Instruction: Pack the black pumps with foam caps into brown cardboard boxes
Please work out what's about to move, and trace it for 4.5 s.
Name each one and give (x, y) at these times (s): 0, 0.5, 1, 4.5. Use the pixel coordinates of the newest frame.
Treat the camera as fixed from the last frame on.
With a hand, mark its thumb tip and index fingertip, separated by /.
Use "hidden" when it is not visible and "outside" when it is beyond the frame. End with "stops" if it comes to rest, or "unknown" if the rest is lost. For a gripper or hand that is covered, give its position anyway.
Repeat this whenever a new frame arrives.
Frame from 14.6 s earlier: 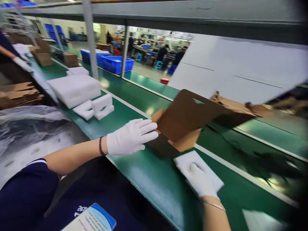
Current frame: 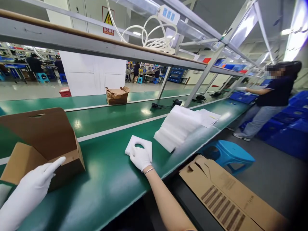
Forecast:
black pump with cord and power adapter: (155, 106) (155, 106) (155, 106) (138, 113)
left hand: (50, 171)/(63, 157) (69, 200)/(73, 185) (55, 227)/(59, 211) (110, 159)/(112, 154)

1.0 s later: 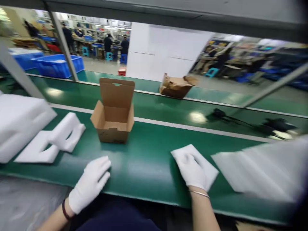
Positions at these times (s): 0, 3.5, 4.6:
black pump with cord and power adapter: (218, 115) (228, 120) (201, 108)
left hand: (105, 172)/(109, 163) (157, 151)/(157, 147) (150, 150)/(147, 140)

